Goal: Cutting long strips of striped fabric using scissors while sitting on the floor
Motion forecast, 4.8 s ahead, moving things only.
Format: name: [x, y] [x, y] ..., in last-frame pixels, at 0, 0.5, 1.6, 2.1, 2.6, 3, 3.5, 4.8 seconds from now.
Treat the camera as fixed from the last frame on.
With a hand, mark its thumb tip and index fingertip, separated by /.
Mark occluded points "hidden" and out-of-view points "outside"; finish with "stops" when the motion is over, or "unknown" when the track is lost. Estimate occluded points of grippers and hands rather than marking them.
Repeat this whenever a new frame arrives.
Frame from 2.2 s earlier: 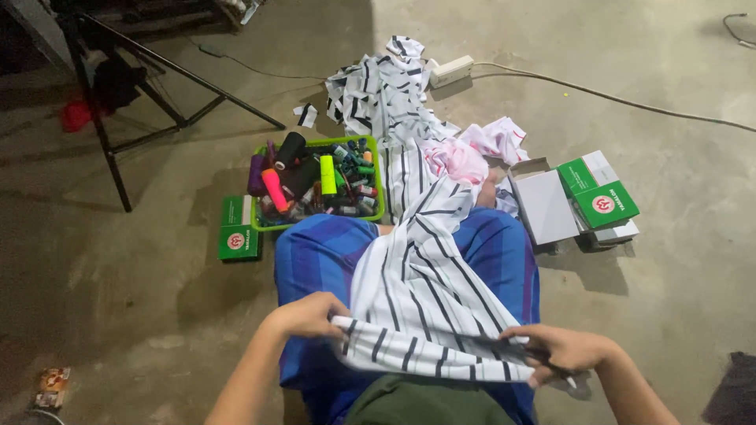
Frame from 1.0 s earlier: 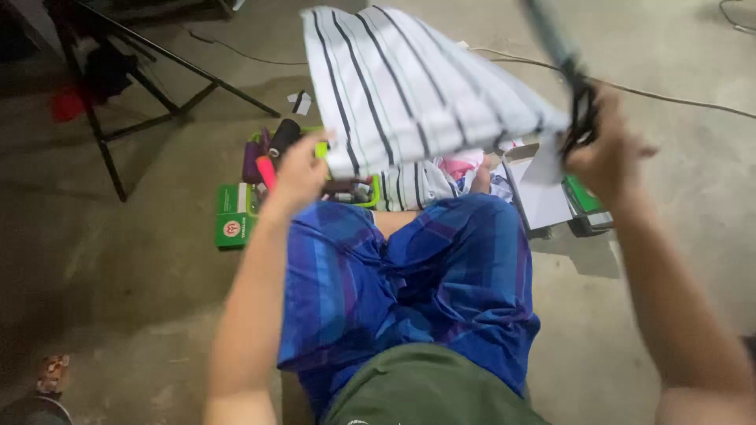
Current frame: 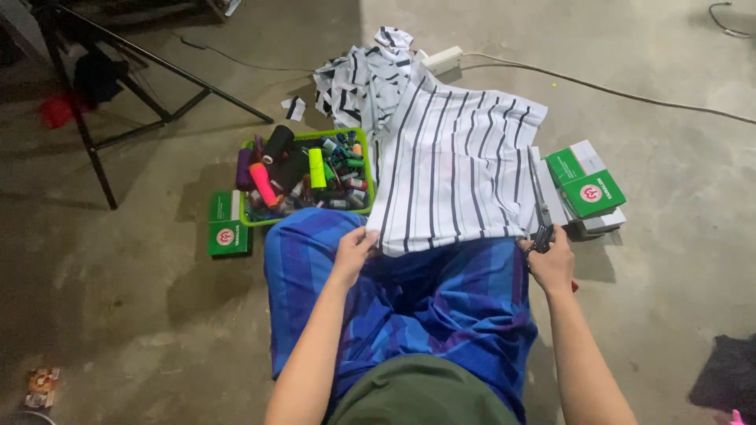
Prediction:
white fabric piece with dark stripes: [451, 168] [420, 222] [445, 77] [426, 188] [422, 234] [426, 231] [419, 232] [441, 176]
large black scissors: [541, 207] [588, 201] [651, 14] [529, 196] [497, 239] [498, 243] [518, 206] [547, 194]
left hand: [378, 233]/[379, 228] [337, 295]/[348, 246] [261, 4]/outside [355, 276]/[364, 270] [397, 323]/[391, 279] [375, 326]/[376, 328] [338, 232]/[339, 239] [374, 254]/[374, 243]
right hand: [526, 241]/[551, 225] [566, 260]/[570, 213] [633, 20]/outside [524, 234]/[542, 201] [512, 287]/[516, 247] [505, 291]/[509, 279] [523, 231]/[516, 224] [535, 238]/[549, 213]

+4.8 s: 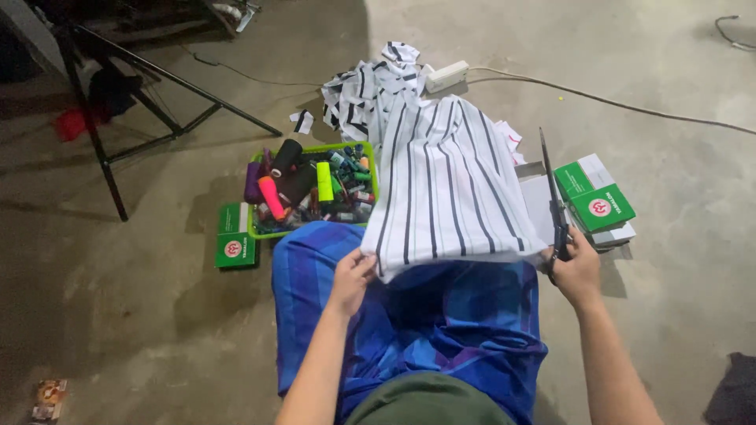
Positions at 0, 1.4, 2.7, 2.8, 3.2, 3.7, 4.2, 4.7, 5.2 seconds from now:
white fabric piece with dark stripes: [446, 189] [445, 290] [416, 193] [424, 192] [429, 199] [429, 206] [428, 196] [426, 189] [417, 173]
large black scissors: [554, 207] [532, 271] [523, 186] [536, 186] [548, 207] [467, 289] [448, 294] [441, 299] [431, 303]
left hand: [380, 267]/[379, 255] [361, 359]/[350, 365] [372, 287]/[383, 278] [383, 286]/[393, 276] [402, 298]/[410, 286] [397, 289]/[412, 282] [392, 265]/[392, 246] [395, 260]/[399, 250] [383, 207]/[382, 187]
right hand: [542, 252]/[556, 226] [555, 327]/[538, 298] [522, 231]/[538, 206] [534, 233]/[552, 210] [532, 253]/[553, 246] [466, 325]/[461, 301] [447, 336]/[441, 310] [444, 337]/[439, 310] [458, 343]/[429, 314]

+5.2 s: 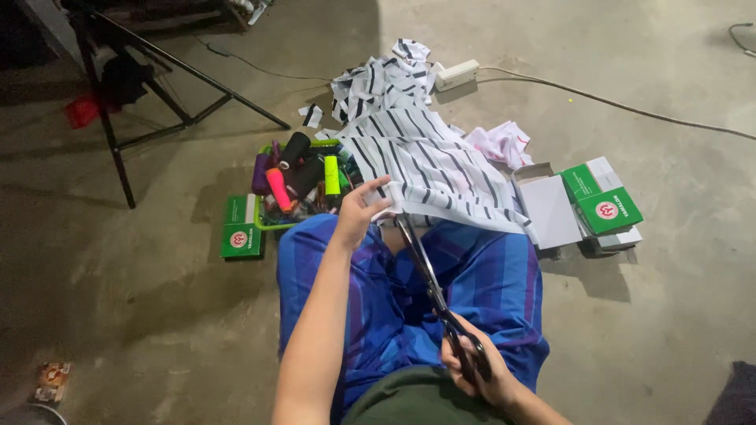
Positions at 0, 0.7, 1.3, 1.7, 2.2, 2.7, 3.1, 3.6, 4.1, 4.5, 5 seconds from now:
left hand: [391, 201]/[390, 181] [395, 212]/[397, 190] [401, 220]/[401, 192] [406, 229]/[406, 199] [410, 236]/[408, 198] [409, 238]/[405, 196] [409, 239]/[405, 196] [412, 245]/[407, 198] [406, 228]/[408, 198] [406, 234]/[404, 194] [411, 241]/[406, 193]
right hand: [463, 338]/[434, 309] [461, 343]/[431, 317] [444, 342]/[424, 310] [445, 342]/[428, 310] [445, 345]/[430, 310] stops

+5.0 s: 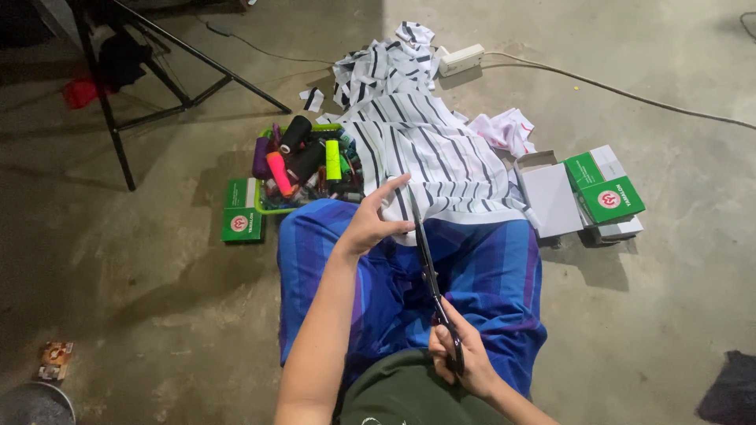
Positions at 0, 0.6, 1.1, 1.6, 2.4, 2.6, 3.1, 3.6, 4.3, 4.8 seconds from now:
left hand: [414, 225]/[410, 177] [404, 205]/[405, 181] [411, 219]/[408, 178] [413, 225]/[407, 178] [406, 210]/[408, 182] [406, 213]/[406, 182] [411, 227]/[405, 175] [406, 215]/[405, 178] [390, 199]/[396, 187] [402, 219]/[397, 180]

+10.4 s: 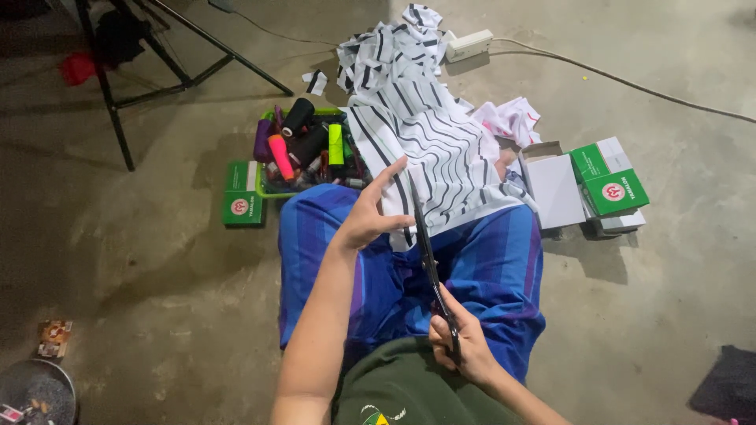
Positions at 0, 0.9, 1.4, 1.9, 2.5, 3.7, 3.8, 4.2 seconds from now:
left hand: [415, 218]/[407, 161] [385, 179]/[390, 167] [397, 201]/[394, 160] [416, 218]/[407, 166] [415, 222]/[408, 164] [417, 227]/[403, 160] stops

